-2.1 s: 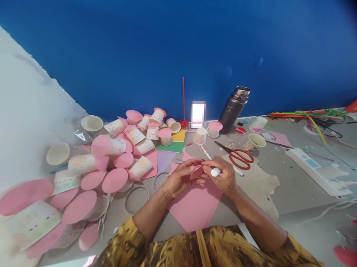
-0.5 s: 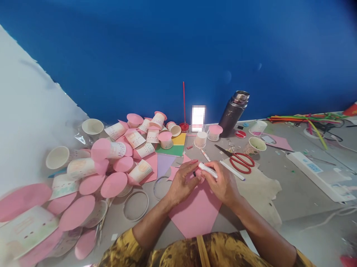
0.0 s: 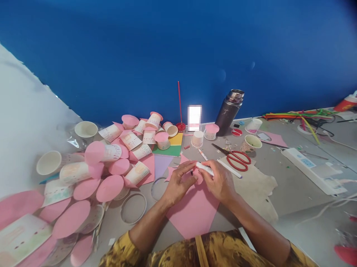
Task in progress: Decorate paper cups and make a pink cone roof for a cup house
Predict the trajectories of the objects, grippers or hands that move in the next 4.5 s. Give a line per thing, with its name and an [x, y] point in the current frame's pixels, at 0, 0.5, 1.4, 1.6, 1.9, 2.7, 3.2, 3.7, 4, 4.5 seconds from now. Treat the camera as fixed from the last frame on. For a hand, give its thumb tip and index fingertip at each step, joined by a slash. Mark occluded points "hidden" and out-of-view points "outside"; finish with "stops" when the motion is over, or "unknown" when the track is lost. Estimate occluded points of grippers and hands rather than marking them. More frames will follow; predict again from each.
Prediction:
pink paper circle (cone roof): [197, 177] [198, 181] [210, 183] [208, 188] [204, 192] [201, 190] [202, 185] [195, 175] [198, 176] [197, 179]
white glue stick: [205, 169] [205, 166] [228, 182] [222, 183] [217, 186] [216, 182] [219, 176] [211, 164] [212, 166] [209, 171]
left hand: [198, 176]/[201, 165] [208, 188]/[204, 169] [202, 179]/[201, 184] [203, 181]/[203, 171] [202, 181]/[202, 181] [201, 178]/[201, 178] [195, 170]/[200, 177] [193, 171]/[187, 180] [196, 170]/[193, 173] [195, 172]/[193, 180]
right hand: [201, 168]/[201, 166] [202, 166]/[202, 162] [215, 182]/[217, 180] [209, 181]/[214, 186] [206, 184]/[213, 190] [205, 179]/[208, 184] [208, 175]/[214, 183] [200, 168]/[205, 172] [202, 169]/[206, 173] [200, 172]/[209, 177]

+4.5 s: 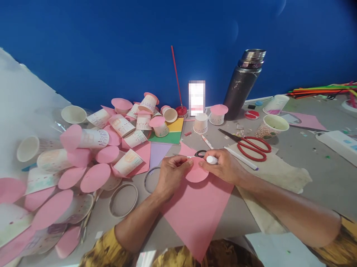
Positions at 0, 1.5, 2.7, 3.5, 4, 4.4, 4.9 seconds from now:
pink paper circle (cone roof): [196, 171] [197, 169] [192, 152] [199, 162] [201, 153] [195, 153] [195, 156]
white glue stick: [212, 160] [213, 163] [218, 155] [223, 151] [227, 144] [247, 121] [237, 124]
left hand: [194, 161]/[190, 171] [195, 166]/[188, 176] [193, 158]/[191, 158] [203, 166]/[203, 163] [199, 162]/[195, 159] [195, 158]/[191, 159] [194, 161]/[189, 161]
right hand: [200, 162]/[211, 168] [200, 161]/[211, 167] [210, 153]/[207, 148] [205, 161]/[212, 162] [210, 149]/[213, 150] [237, 118]/[235, 123] [229, 127]/[235, 131]

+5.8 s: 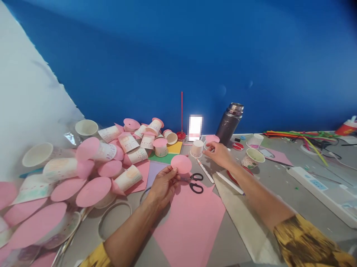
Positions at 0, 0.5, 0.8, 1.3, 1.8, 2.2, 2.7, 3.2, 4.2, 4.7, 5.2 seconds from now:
pink paper circle (cone roof): [181, 165] [189, 169] [190, 167] [181, 174] [178, 172] [184, 176] [188, 174] [181, 188] [183, 177] stops
white glue stick: [228, 153] [228, 154] [228, 154] [229, 152] [205, 156] [191, 176] [195, 173] [186, 187] [187, 182] [189, 177] [186, 181]
left hand: [180, 167]/[175, 170] [185, 171]/[181, 172] [175, 163]/[177, 159] [170, 162]/[185, 164] [166, 159]/[179, 162] [173, 163]/[188, 162] [172, 164]/[187, 164] [170, 162]/[187, 167] [176, 162]/[185, 166] [175, 164]/[188, 167] [172, 161]/[190, 165]
right hand: [203, 152]/[205, 147] [199, 163]/[200, 171] [194, 169]/[198, 174] [228, 152]/[229, 143] [204, 162]/[202, 157] [189, 178]/[190, 177] [191, 174]/[194, 175] [182, 187]/[186, 187] [188, 182]/[186, 181] [188, 179]/[186, 177] [187, 182]/[189, 184]

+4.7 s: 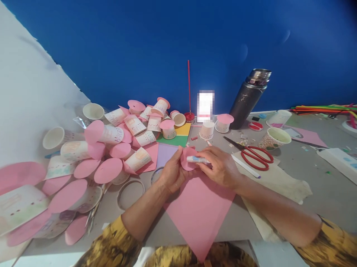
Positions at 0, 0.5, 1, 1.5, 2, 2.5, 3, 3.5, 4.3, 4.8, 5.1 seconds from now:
pink paper circle (cone roof): [189, 159] [191, 160] [191, 160] [192, 161] [192, 158] [192, 161] [196, 158] [199, 155] [195, 154] [194, 153] [189, 141]
white glue stick: [197, 159] [195, 163] [198, 160] [200, 163] [200, 160] [196, 162] [201, 159] [204, 156] [215, 142] [224, 129] [228, 130]
left hand: [182, 146]/[196, 149] [178, 143]/[198, 147] [180, 146]/[199, 153] [186, 146]/[195, 146] [183, 151]/[184, 163] [185, 147]/[198, 153] [186, 148]/[203, 150] [189, 152]/[206, 152] [191, 153]/[187, 164] [191, 154]/[185, 161] [188, 142]/[183, 147]
right hand: [197, 161]/[195, 159] [196, 164]/[198, 166] [196, 161]/[195, 159] [196, 163]/[194, 161] [196, 161]/[196, 160] [196, 163]/[198, 164] [197, 158]/[203, 161] [200, 155]/[204, 157] [211, 142]/[208, 141] [222, 132]/[222, 129] [225, 133]/[226, 127]

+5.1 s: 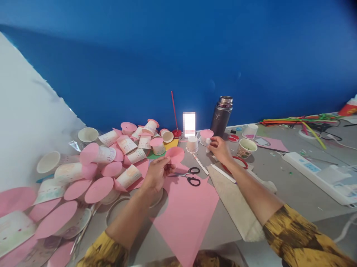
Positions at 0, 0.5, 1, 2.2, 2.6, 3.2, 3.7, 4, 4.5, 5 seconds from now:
pink paper circle (cone roof): [175, 156] [188, 134] [191, 138] stops
left hand: [173, 157]/[170, 162] [182, 136]/[184, 132] [186, 138]/[190, 131] [190, 143]/[193, 135] [190, 143]/[195, 135] [191, 142]/[197, 137] [192, 141]/[198, 138] [193, 142]/[199, 140] [191, 143]/[200, 140] [188, 136]/[192, 131]
right hand: [207, 146]/[208, 141] [210, 153]/[207, 147] [210, 154]/[206, 149] stops

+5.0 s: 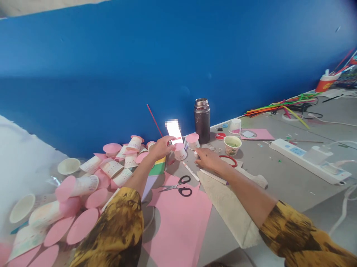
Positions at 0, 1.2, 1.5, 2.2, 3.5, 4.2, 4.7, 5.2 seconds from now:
pink paper circle (cone roof): [178, 147] [179, 147] [180, 147] [181, 148] [179, 147] [167, 143] [176, 170] [176, 170]
white glue stick: [196, 155] [196, 155] [196, 155] [196, 155] [197, 157] [195, 154] [187, 145] [172, 147]
left hand: [174, 146]/[177, 140] [179, 150]/[183, 144] [181, 154]/[183, 139] [180, 153]/[184, 143] [182, 156]/[179, 137] [166, 148]/[167, 141] [179, 157]/[174, 144] [182, 157]/[179, 151]
right hand: [196, 161]/[195, 154] [196, 161]/[196, 155] [196, 161]/[196, 156] [196, 161]/[196, 155] [197, 162]/[197, 160] [193, 159]/[194, 158] [188, 145]/[188, 144] [174, 146]/[173, 148]

